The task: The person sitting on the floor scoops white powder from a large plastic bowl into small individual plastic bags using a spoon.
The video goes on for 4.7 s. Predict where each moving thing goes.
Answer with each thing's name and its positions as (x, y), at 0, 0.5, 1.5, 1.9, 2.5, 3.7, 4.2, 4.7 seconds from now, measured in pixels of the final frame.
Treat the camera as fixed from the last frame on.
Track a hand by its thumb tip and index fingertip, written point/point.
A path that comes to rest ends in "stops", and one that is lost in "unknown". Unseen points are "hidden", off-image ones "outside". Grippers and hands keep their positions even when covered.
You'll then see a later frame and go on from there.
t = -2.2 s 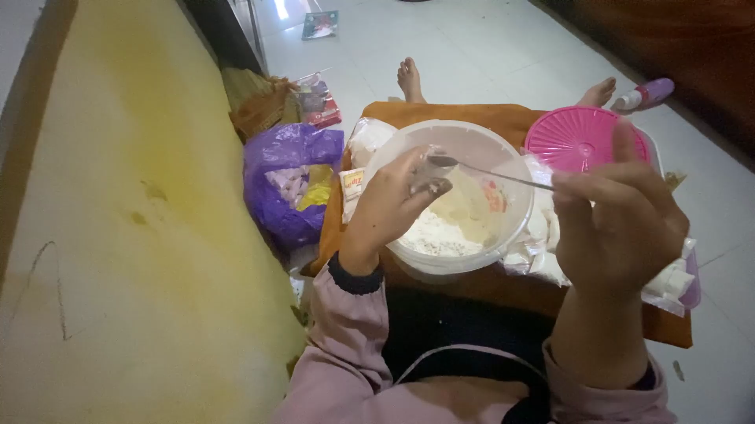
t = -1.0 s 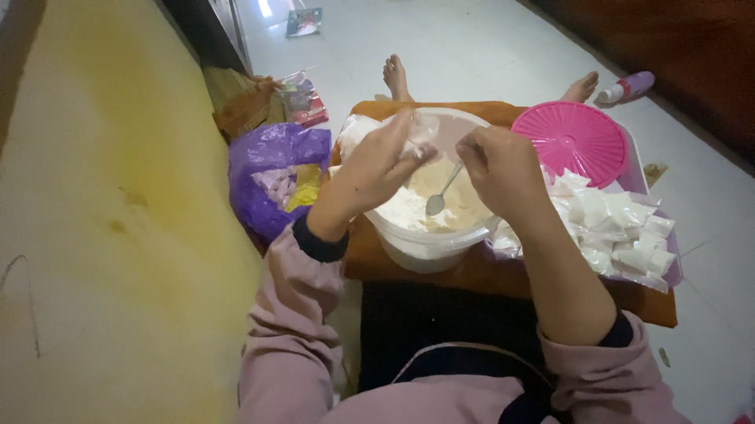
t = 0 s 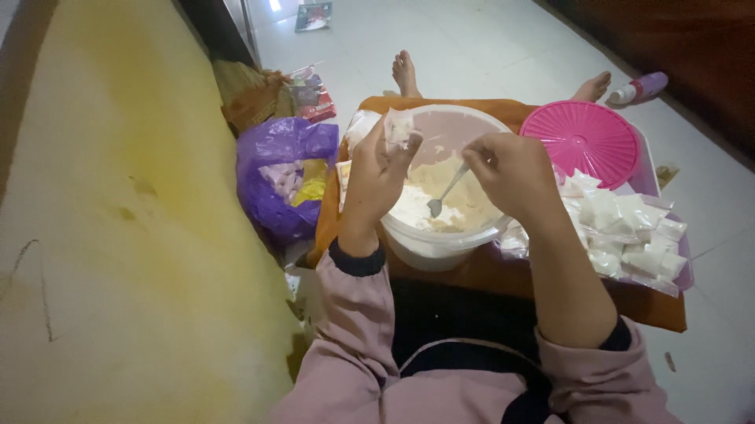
long metal spoon: (454, 183) (459, 182) (533, 161) (542, 158) (541, 137) (494, 160) (516, 139) (460, 186)
small clear plastic bag: (400, 130) (409, 148) (429, 156) (433, 160) (435, 168) (435, 164) (428, 151) (431, 157)
left hand: (417, 129)/(415, 144) (437, 155)/(418, 146) (442, 175)/(421, 142) (446, 181)/(425, 154) (448, 189)/(429, 165) (446, 185)/(430, 144) (437, 164)/(422, 142) (445, 169)/(432, 154)
right hand: (470, 157)/(470, 152) (490, 141)/(481, 147) (607, 140)/(596, 139) (625, 133)/(613, 133) (640, 101)/(623, 97) (537, 144)/(545, 148) (597, 132)/(577, 123) (472, 161)/(468, 158)

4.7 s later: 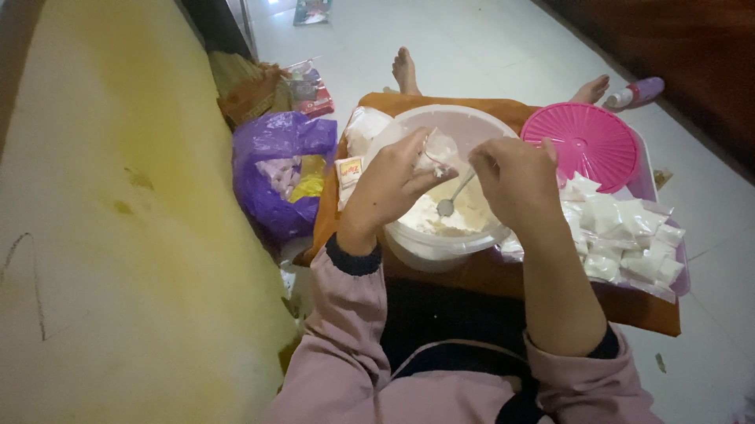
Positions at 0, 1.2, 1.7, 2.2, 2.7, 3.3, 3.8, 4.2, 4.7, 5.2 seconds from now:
long metal spoon: (464, 184) (464, 181) (463, 184) (461, 185) (494, 175) (537, 166) (556, 147) (522, 151) (541, 147) (465, 172)
left hand: (452, 166)/(438, 151) (452, 169)/(432, 154) (455, 169)/(433, 158) (454, 169)/(434, 158) (453, 175)/(436, 163) (452, 183)/(430, 142) (454, 188)/(433, 159) (452, 192)/(433, 148) (445, 164)/(427, 157) (444, 156)/(432, 155)
right hand: (476, 159)/(472, 156) (495, 148)/(490, 150) (498, 146)/(491, 151) (499, 146)/(492, 153) (538, 151)/(532, 150) (605, 142)/(602, 140) (649, 123)/(640, 126) (598, 122)/(590, 119) (626, 166)/(627, 164) (484, 146)/(487, 150)

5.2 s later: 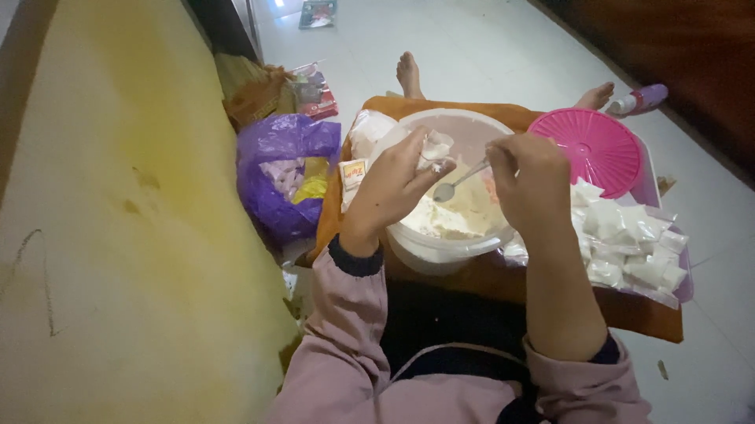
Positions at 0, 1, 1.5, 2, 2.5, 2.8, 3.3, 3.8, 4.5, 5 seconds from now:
long metal spoon: (470, 173) (460, 194) (465, 184) (468, 180) (533, 152) (555, 152) (566, 143) (499, 160) (532, 141) (472, 187)
small clear plastic bag: (435, 150) (436, 152) (435, 151) (435, 151) (435, 154) (439, 159) (443, 166) (437, 158) (429, 145) (432, 145)
left hand: (449, 156)/(437, 155) (457, 165)/(435, 156) (456, 160)/(435, 153) (456, 164)/(434, 156) (453, 173)/(432, 140) (453, 180)/(434, 147) (454, 188)/(435, 147) (451, 182)/(432, 145) (438, 153)/(432, 132) (449, 153)/(435, 148)
right hand: (489, 147)/(492, 150) (476, 176)/(476, 169) (493, 152)/(485, 155) (498, 147)/(488, 152) (597, 132)/(592, 133) (627, 135)/(620, 133) (645, 121)/(637, 113) (543, 145)/(536, 149) (600, 133)/(593, 139) (484, 163)/(481, 160)

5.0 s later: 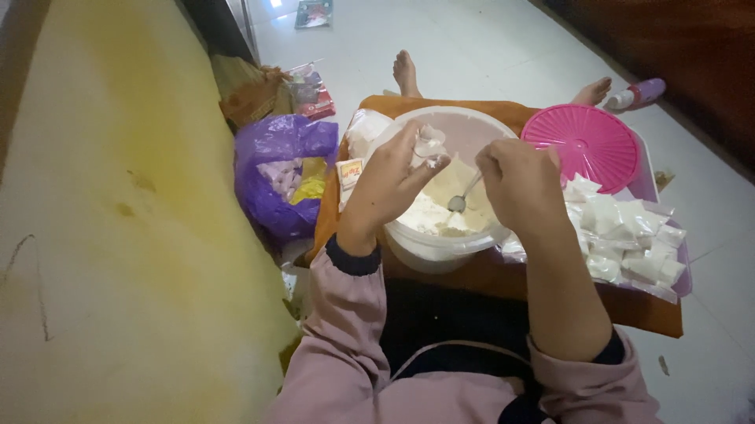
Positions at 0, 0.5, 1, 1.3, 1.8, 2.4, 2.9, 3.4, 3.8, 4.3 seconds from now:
long metal spoon: (471, 186) (459, 192) (502, 163) (537, 164) (546, 136) (482, 160) (502, 154) hidden hidden hidden
left hand: (447, 151)/(433, 147) (451, 154)/(434, 149) (449, 162)/(430, 135) (449, 166)/(428, 138) (452, 178)/(428, 152) (451, 164)/(430, 141) (442, 155)/(423, 149) (445, 154)/(425, 145) (447, 157)/(432, 153) (451, 178)/(434, 153)
right hand: (482, 162)/(480, 158) (483, 161)/(479, 160) (558, 138)/(552, 138) (596, 143)/(587, 144) (628, 109)/(618, 109) (536, 150)/(535, 166) (519, 147)/(516, 147) (475, 191)/(473, 192) (442, 158)/(445, 158) (454, 158)/(452, 160)

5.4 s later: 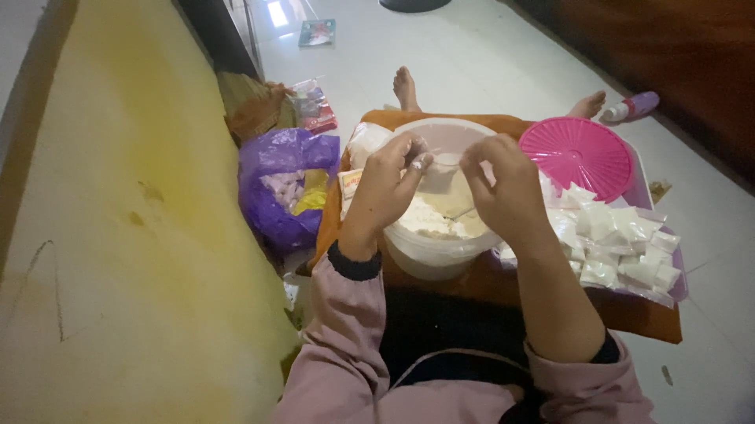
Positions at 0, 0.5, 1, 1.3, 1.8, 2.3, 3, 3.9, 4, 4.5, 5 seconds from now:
small clear plastic bag: (439, 172) (436, 178) (438, 186) (436, 187) (440, 185) (440, 185) (439, 186) (437, 176) stops
left hand: (427, 154)/(425, 158) (430, 156)/(429, 161) (432, 163)/(432, 167) (433, 167)/(434, 169) (439, 178)/(437, 166) (438, 188)/(439, 170) (436, 183)/(432, 170) (432, 190)/(426, 176) (434, 190)/(425, 176) (428, 175)/(416, 165) (427, 170)/(412, 160)
right hand: (466, 161)/(464, 163) (452, 174)/(456, 158) (459, 175)/(458, 162) (453, 181)/(449, 159) (457, 181)/(454, 156) (451, 185)/(445, 156) (451, 179)/(448, 166) (448, 186)/(450, 173) (451, 184)/(446, 172) (462, 173)/(454, 160) (466, 168)/(465, 154)

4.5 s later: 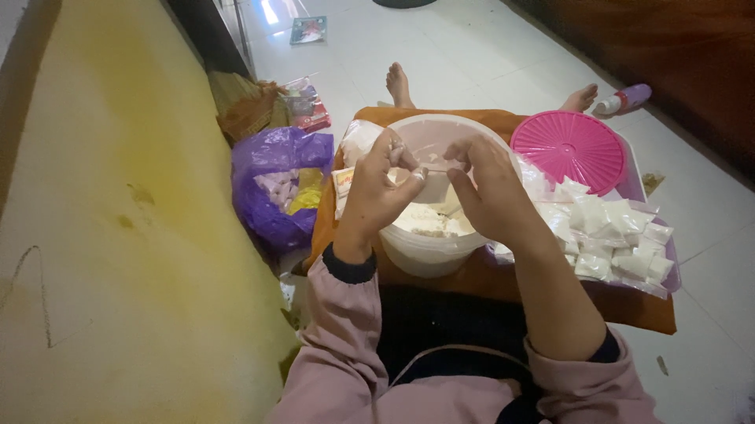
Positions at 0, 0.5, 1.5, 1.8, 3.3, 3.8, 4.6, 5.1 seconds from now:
left hand: (421, 173)/(408, 163) (420, 168)/(404, 158) (431, 178)/(415, 163) (430, 172)/(413, 161) (423, 168)/(408, 160) (442, 191)/(422, 151) (440, 194)/(423, 153) (438, 189)/(420, 147)
right hand: (455, 171)/(446, 157) (458, 165)/(457, 152) (451, 168)/(453, 161) (461, 158)/(466, 150) (452, 171)/(452, 147) (456, 169)/(463, 141) (452, 166)/(462, 153) (469, 155)/(472, 125)

